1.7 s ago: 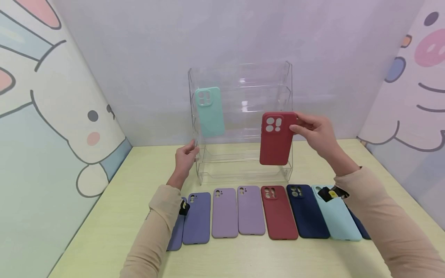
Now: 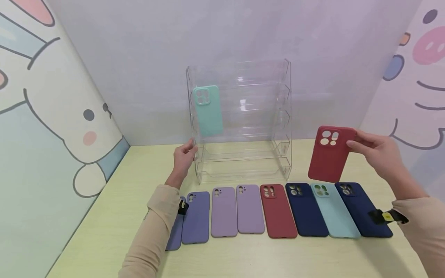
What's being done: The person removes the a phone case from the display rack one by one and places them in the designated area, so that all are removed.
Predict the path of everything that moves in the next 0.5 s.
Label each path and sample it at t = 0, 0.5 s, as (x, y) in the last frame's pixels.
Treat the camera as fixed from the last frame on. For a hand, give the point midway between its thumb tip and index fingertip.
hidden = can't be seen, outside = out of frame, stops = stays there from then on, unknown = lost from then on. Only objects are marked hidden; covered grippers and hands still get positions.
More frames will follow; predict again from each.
red phone case: (331, 154) (352, 160)
right hand: (355, 136) (378, 140)

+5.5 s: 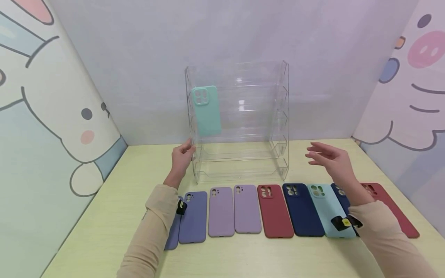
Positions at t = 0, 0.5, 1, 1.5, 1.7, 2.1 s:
right hand: (314, 149) (288, 145) (269, 138) (250, 126) (244, 123) unknown

